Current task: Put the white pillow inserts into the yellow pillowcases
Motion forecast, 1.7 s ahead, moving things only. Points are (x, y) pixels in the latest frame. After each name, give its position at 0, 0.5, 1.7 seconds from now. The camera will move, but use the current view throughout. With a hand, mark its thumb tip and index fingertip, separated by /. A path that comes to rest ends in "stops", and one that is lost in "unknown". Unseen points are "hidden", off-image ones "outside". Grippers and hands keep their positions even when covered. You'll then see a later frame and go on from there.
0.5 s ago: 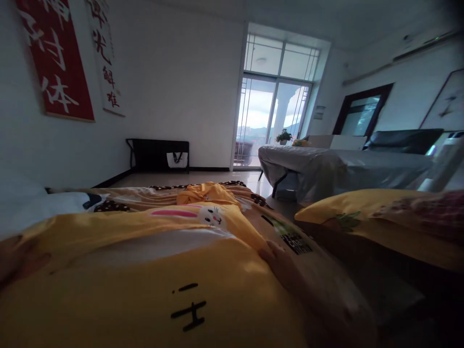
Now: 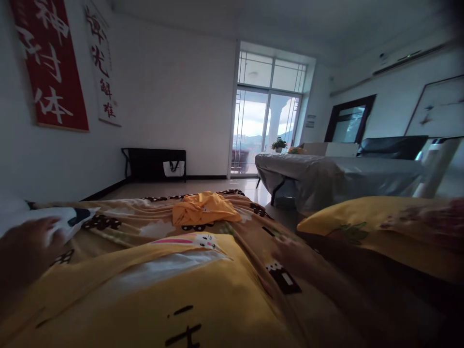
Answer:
yellow pillowcase with rabbit print: (152, 295) (134, 283) (153, 263)
white pillow insert: (160, 271) (192, 286) (162, 282)
right hand: (271, 250)/(269, 243) (213, 244)/(213, 242) (228, 242)/(220, 235)

